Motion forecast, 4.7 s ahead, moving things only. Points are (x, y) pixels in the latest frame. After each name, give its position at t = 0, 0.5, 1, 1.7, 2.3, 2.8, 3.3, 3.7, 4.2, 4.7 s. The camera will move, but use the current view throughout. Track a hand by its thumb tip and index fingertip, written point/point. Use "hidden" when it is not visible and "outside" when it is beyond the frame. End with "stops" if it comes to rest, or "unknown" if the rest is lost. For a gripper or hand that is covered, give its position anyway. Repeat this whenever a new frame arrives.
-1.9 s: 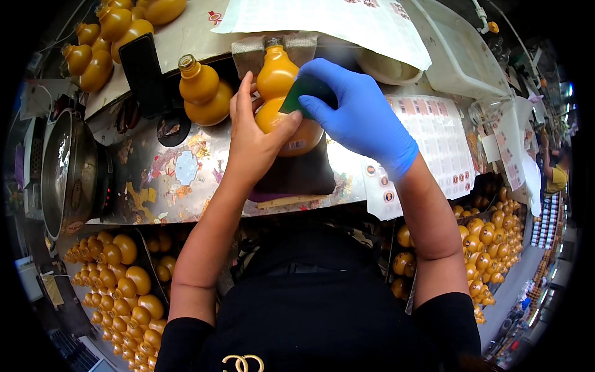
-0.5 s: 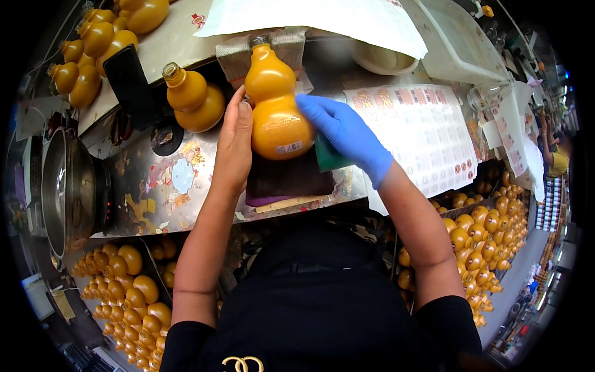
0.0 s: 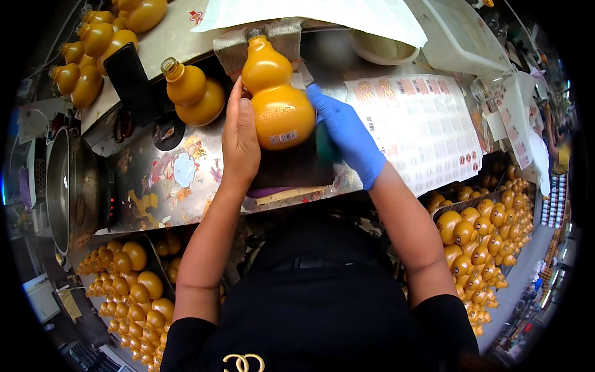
green plastic scraper: (325, 144) (294, 140) (383, 130) (345, 45) (371, 87) (330, 183) (345, 168) (342, 162) (338, 159) (344, 154)
gold lettering decal: hidden hidden outside outside (338, 29) (266, 96) (279, 112) (277, 113) (276, 114) (283, 111)
left hand: (245, 99)/(246, 76) (251, 104)/(248, 78) (275, 150)/(248, 103) (281, 152)/(255, 108) (289, 145)/(257, 98) (290, 148)/(244, 94) (263, 120)/(246, 87) (267, 126)/(250, 93) (260, 128)/(250, 102) (271, 124)/(249, 98)
right hand: (317, 89)/(299, 102) (296, 166)/(280, 162) (388, 94)/(368, 104) (317, 6)/(320, 6) (356, 45)/(353, 32) (303, 128)/(290, 100) (307, 119)/(319, 91) (303, 112)/(300, 100) (299, 113)/(298, 97) (306, 109)/(294, 103)

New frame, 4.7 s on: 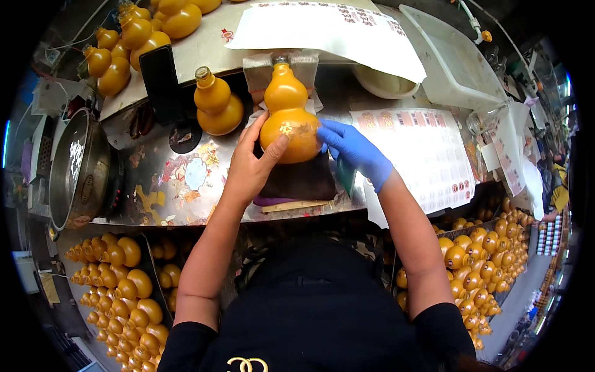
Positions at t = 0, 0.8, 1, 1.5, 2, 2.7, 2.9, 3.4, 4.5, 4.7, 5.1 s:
green plastic scraper: (346, 174) (337, 181) (336, 180) (340, 181) (338, 182) (339, 161) (327, 157) (327, 160) (342, 158) (338, 157) (344, 170)
left hand: (286, 139)/(267, 116) (281, 133)/(271, 113) (277, 131)/(270, 114) unknown
right hand: (316, 130)/(305, 125) (308, 132)/(307, 120) (307, 132)/(305, 120) (309, 138)/(306, 120) (307, 137)/(306, 121) (348, 117)/(328, 121) (328, 153)/(331, 139) (327, 155)/(335, 145) (310, 112)/(300, 131) (312, 114)/(300, 128) (315, 144)/(303, 123)

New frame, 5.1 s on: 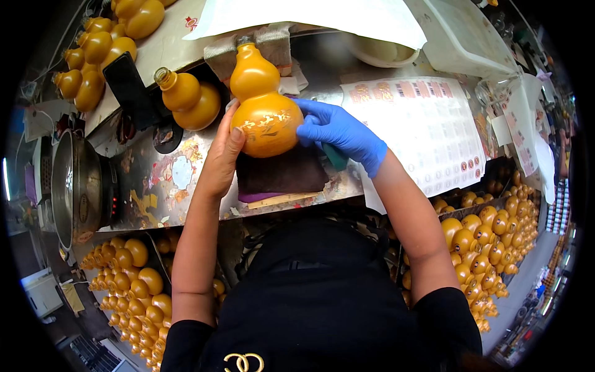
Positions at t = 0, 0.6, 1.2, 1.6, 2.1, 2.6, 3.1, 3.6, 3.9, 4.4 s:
green plastic scraper: (335, 155) (327, 157) (328, 148) (327, 158) (301, 146) (276, 159) (283, 146) (316, 124) (306, 124) (260, 144)
left hand: (235, 127)/(241, 104) (242, 112)/(251, 100) (224, 113)/(238, 100) (256, 138)/(240, 99) (243, 125)/(235, 89) (237, 117)/(238, 89) (230, 112)/(233, 90) (227, 115)/(238, 94) (219, 113)/(237, 97) (232, 112)/(250, 98)
right hand: (296, 130)/(285, 105) (282, 109)/(280, 118) (300, 98)/(290, 121) (296, 107)/(290, 116) (296, 154)/(309, 121) (285, 170)/(265, 162) (276, 151)/(283, 122) (312, 118)/(322, 99) (308, 117)/(319, 96) (265, 168)/(239, 150)

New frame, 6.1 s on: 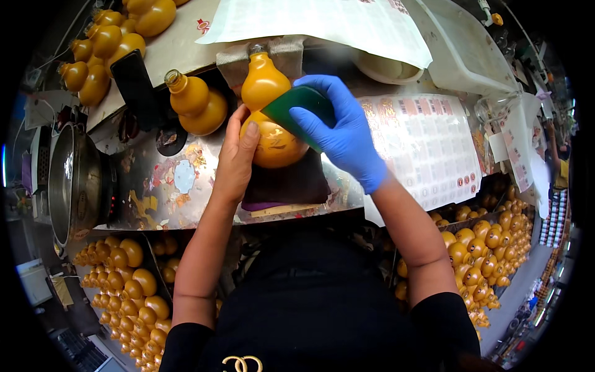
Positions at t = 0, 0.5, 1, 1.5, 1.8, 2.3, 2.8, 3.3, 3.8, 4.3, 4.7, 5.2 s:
yellow gourd-shaped bottle: (271, 112) (269, 113) (277, 111) (264, 114) (258, 113) (251, 109) (271, 112) (273, 116) stops
green plastic scraper: (299, 112) (316, 127) (253, 191) (374, 160) (443, 205) (438, 204) (409, 179) (335, 100) (331, 134) (326, 134) (323, 135) (321, 137)
small round emblem decal: hidden hidden hidden (475, 189) (463, 189) (458, 194) (385, 127) (253, 88) (262, 88) stops
left hand: (244, 119)/(253, 104) (229, 120)/(253, 106) (238, 117)/(258, 105) (239, 131)/(236, 105) (227, 129)/(233, 104) (224, 126)/(231, 104) (248, 101)/(242, 82) (252, 91)/(252, 78) (260, 94)/(257, 79) (258, 89)/(260, 79) (260, 87)/(262, 78) (259, 84)/(263, 78)
right hand: (299, 110)/(304, 85) (314, 130)/(329, 110) (282, 202)/(251, 196) (400, 138)/(383, 142) (459, 188)/(456, 195) (455, 193)/(450, 193) (388, 130)/(387, 121) (271, 100)/(278, 72) (275, 92)/(291, 92) (275, 87)/(279, 94) (270, 88)/(281, 98) (271, 87)/(282, 98)

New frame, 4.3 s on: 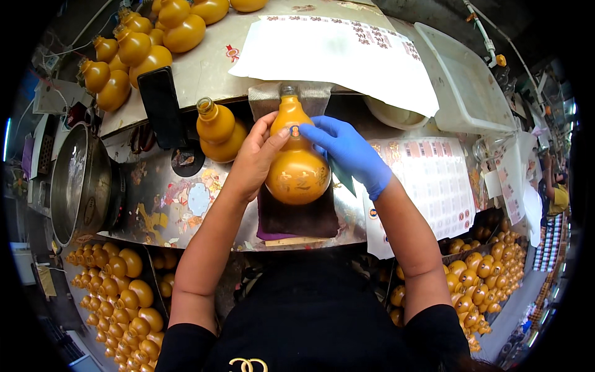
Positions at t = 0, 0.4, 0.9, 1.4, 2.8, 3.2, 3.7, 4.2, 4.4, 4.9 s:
green plastic scraper: (342, 175) (339, 176) (337, 177) (337, 177) (337, 175) (334, 179) (340, 168) (339, 167) (339, 173) (352, 158)
left hand: (286, 129)/(285, 116) (288, 126)/(287, 115) (287, 124)/(288, 116) (287, 123)/(289, 117) (290, 124)/(293, 117) (286, 125)/(293, 117) (293, 133)/(293, 118) (280, 118)/(293, 115) (286, 119)/(294, 117) (280, 119)/(294, 115)
right hand: (302, 128)/(301, 133) (298, 129)/(302, 137) (298, 128)/(303, 137) (298, 129)/(304, 136) (311, 119)/(301, 135) (297, 127)/(305, 139) (290, 123)/(306, 139) (300, 111)/(304, 140) (300, 120)/(304, 140) (343, 103)/(319, 135)

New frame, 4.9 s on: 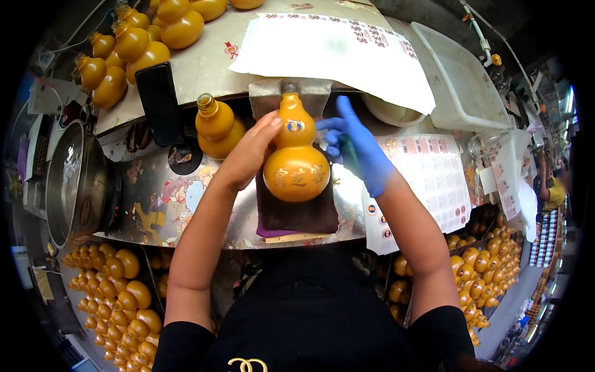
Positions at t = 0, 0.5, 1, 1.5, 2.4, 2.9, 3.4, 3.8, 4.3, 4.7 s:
yellow gourd-shaped bottle: (295, 149) (295, 151) (295, 148) (294, 148) (294, 152) (283, 166) (409, 152) (482, 174) (487, 177) (487, 177)
green plastic scraper: (351, 154) (303, 113) (296, 133) (305, 153) (292, 140) (349, 177) (443, 184) (489, 182) (495, 169) (443, 181)
left hand: (279, 116)/(292, 112) (300, 136)/(290, 115) (271, 126)/(282, 115) (287, 110)/(298, 116) (259, 104)/(290, 112) (293, 136)/(298, 129) (258, 168)/(260, 118) (195, 143)/(199, 119) outside outside
right hand: (341, 100)/(317, 133) (307, 108)/(302, 98) (315, 141)/(309, 135) (324, 160)/(316, 155) (315, 145)/(302, 147) (323, 117)/(325, 125) (450, 134)/(447, 133) (500, 158)/(499, 166) (512, 148)/(515, 143) (456, 146)/(462, 128)

